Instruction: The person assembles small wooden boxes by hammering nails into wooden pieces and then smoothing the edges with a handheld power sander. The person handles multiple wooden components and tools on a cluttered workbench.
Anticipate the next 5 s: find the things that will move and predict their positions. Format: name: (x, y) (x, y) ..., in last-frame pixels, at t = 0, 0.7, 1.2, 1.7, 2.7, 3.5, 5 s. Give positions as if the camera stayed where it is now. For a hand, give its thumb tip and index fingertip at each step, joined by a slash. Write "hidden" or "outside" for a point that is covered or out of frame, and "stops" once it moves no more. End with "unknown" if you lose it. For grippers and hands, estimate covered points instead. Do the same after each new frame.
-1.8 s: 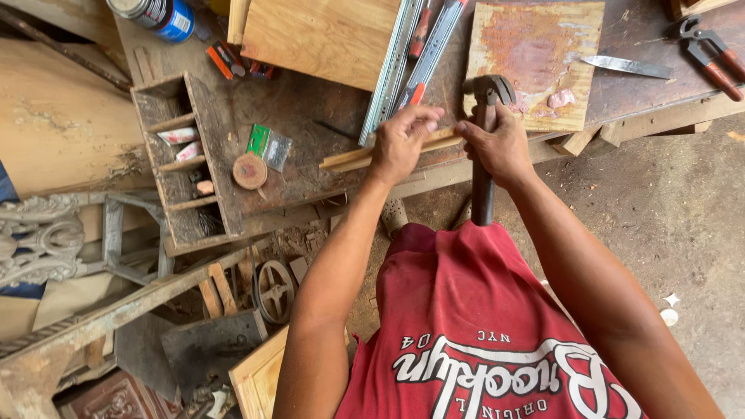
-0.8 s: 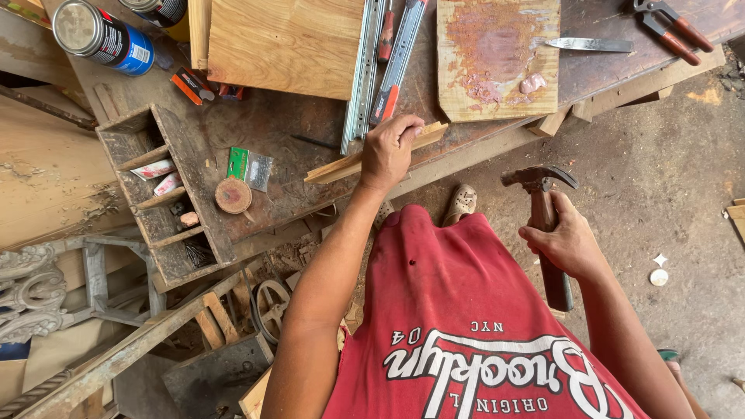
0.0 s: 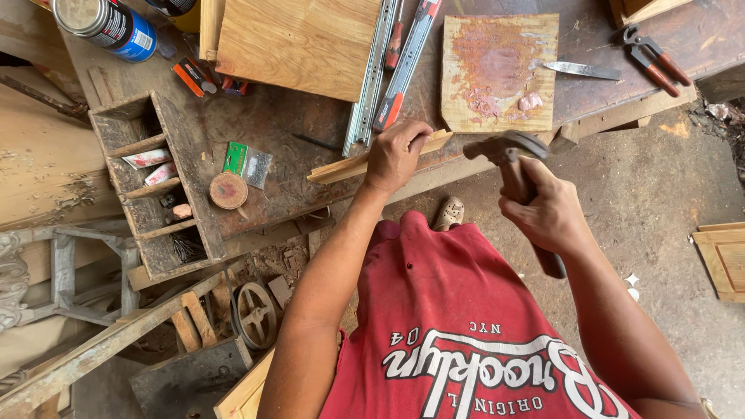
claw hammer with dark wooden handle: (523, 192) (477, 165) (491, 151) (478, 162) (492, 142) (490, 148) (475, 164)
left hand: (426, 134)/(426, 129) (431, 142)/(432, 121) (434, 147)/(433, 142) (435, 146)/(432, 142) (429, 139)/(431, 131) (420, 143)/(420, 144) (422, 140)/(421, 142)
right hand: (502, 200)/(515, 162) (482, 188)/(482, 133) (487, 178)/(494, 128) (487, 182)/(482, 132) (492, 171)/(500, 124) (484, 170)/(483, 145) (475, 178)/(476, 134)

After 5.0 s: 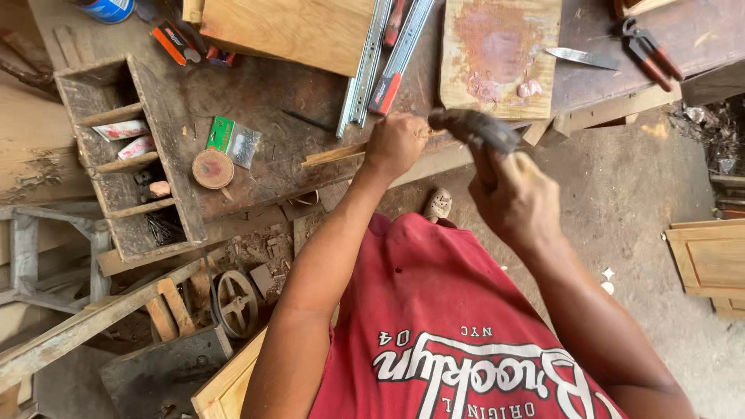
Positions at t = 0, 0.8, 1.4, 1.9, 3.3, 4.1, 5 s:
claw hammer with dark wooden handle: (484, 151) (622, 77) (623, 57) stops
small thin wooden panel: (375, 147) (368, 162) (420, 156) (443, 155) (598, 203) (551, 214) (491, 213)
pincers with orange handles: (647, 51) (647, 51) (634, 52) (563, 159) (551, 292) (523, 292) (523, 299)
left hand: (426, 127)/(423, 129) (375, 166)/(383, 161) (419, 142)/(406, 126) (493, 180)/(479, 165) (545, 226)/(545, 218) (504, 236)/(506, 231) (459, 241)/(460, 235)
right hand: (482, 166)/(486, 120) (609, 73)/(614, 56) (638, 65)/(638, 61) (546, 187)/(541, 171) (533, 311)/(524, 291) (513, 306)/(512, 305) (503, 311)/(507, 320)

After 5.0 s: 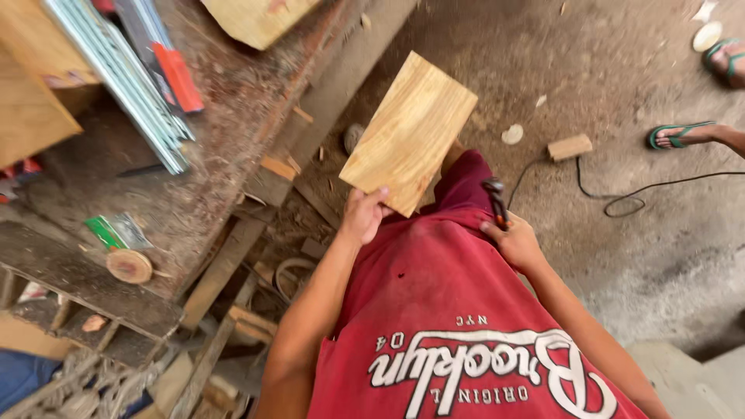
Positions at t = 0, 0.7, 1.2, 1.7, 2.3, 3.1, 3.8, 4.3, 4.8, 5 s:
small thin wooden panel: (409, 134) (271, 226) (213, 236) (198, 161) (175, 178) (182, 199) (168, 201) (159, 206) (149, 207) (145, 208)
pincers with orange handles: (498, 205) (420, 118) (301, 170) (279, 105) (259, 42) (272, 80) (261, 59) stops
left hand: (385, 187)/(389, 176) (262, 293)/(269, 267) (288, 288)/(293, 261) (173, 200)/(176, 198) (110, 231)/(93, 223) (127, 243)/(113, 237) (133, 260)/(127, 258) (133, 260)/(126, 259) (131, 264)/(121, 264) (132, 260)/(112, 263)
right hand: (484, 225)/(494, 232) (356, 182)/(366, 185) (265, 262)/(272, 250) (215, 145)/(209, 134) (229, 107)/(205, 75) (228, 132)/(181, 93) (216, 146)/(198, 132) (246, 89)/(217, 66) outside outside

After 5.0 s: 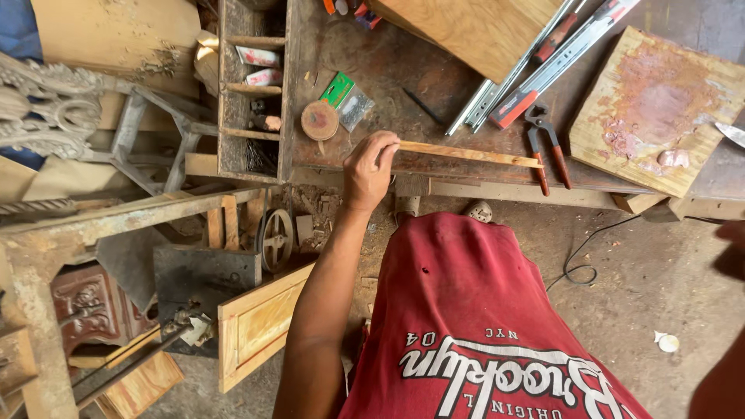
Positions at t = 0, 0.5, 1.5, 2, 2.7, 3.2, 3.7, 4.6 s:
claw hammer with dark wooden handle: hidden (399, 157) (398, 157) (402, 164) (417, 160) (417, 169) (477, 239) (495, 284)
small thin wooden panel: (468, 154) (460, 158) (460, 158) (463, 163) (450, 158) (468, 166) (453, 169) (399, 192)
left hand: (393, 144)/(392, 135) (393, 144)/(389, 114) (394, 144)/(398, 137) (399, 149)/(402, 139) (400, 152)/(394, 117) (400, 149)/(401, 117) (406, 163)/(404, 145) (422, 158)/(419, 145)
right hand: (688, 221)/(718, 210) (436, 196)/(434, 148) (441, 195)/(437, 146) (440, 198)/(433, 151) (449, 195)/(454, 151) (445, 212)/(438, 161) (477, 247)/(508, 216) (470, 283)/(497, 264)

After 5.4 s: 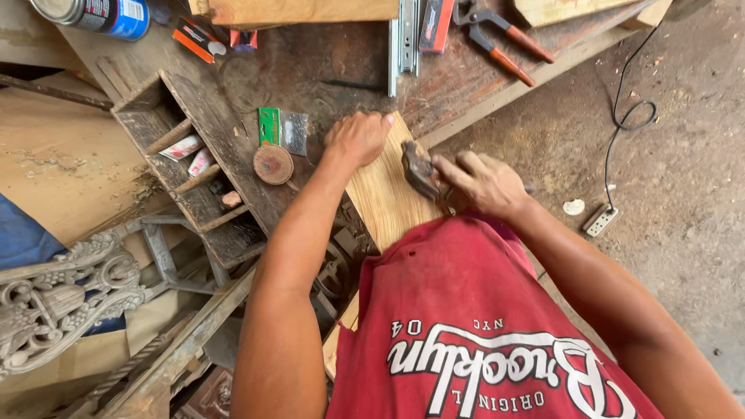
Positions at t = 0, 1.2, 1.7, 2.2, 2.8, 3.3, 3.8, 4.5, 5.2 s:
claw hammer with dark wooden handle: (448, 180) (447, 166) (476, 189) (347, 142) (389, 106) stops
small thin wooden panel: (390, 186) (387, 181) (347, 178) (318, 215) (379, 202) (458, 201) (493, 223) (495, 217) (478, 190)
pincers with orange handles: (498, 37) (498, 37) (498, 37) (498, 37) (504, 36) (546, 222) (556, 241) (549, 237) (548, 218)
left hand: (390, 113)/(375, 136) (394, 113)/(379, 131) (352, 148)/(325, 119) (300, 160)/(293, 166) (390, 144)/(374, 151) (529, 166)/(496, 167) (562, 203)/(528, 198) (558, 202)/(520, 190) (532, 167)/(501, 162)
right hand: (457, 185)/(437, 152) (449, 175)/(452, 139) (479, 179)/(505, 135) (380, 139)/(343, 123) (518, 75)/(526, 58) (553, 251)/(549, 239) (559, 272)/(558, 256) (540, 252)/(545, 250) (523, 236)/(533, 241)

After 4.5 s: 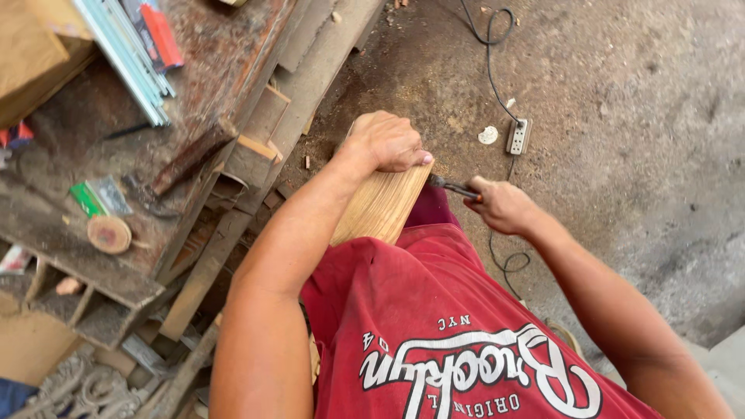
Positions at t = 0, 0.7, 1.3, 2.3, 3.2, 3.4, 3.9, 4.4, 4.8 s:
claw hammer with dark wooden handle: (182, 166) (182, 166) (182, 166) (8, 70) (523, 155) (580, 121) (600, 142) (613, 162) (599, 173)
small thin wooden panel: (382, 200) (364, 179) (281, 139) (134, 184) (283, 116) (351, 95) (438, 109) (435, 116) (432, 126)
pincers with orange handles: (459, 189) (457, 166) (354, 76) outside stops
left hand: (432, 160)/(397, 164) (401, 135)/(379, 141) (205, 139)/(212, 148) (144, 186)/(125, 202) (300, 138)/(256, 124) (364, 107)/(321, 94) (440, 117)/(401, 95) (441, 133)/(405, 104) (434, 139)/(401, 110)
right hand: (461, 204)/(472, 198) (450, 191)/(466, 190) (354, 114)/(375, 92) (90, 40)/(93, 4) (495, 167)/(548, 127) (557, 137)/(624, 97) (582, 134)/(599, 109) (617, 172)/(627, 137) (623, 193)/(636, 147)

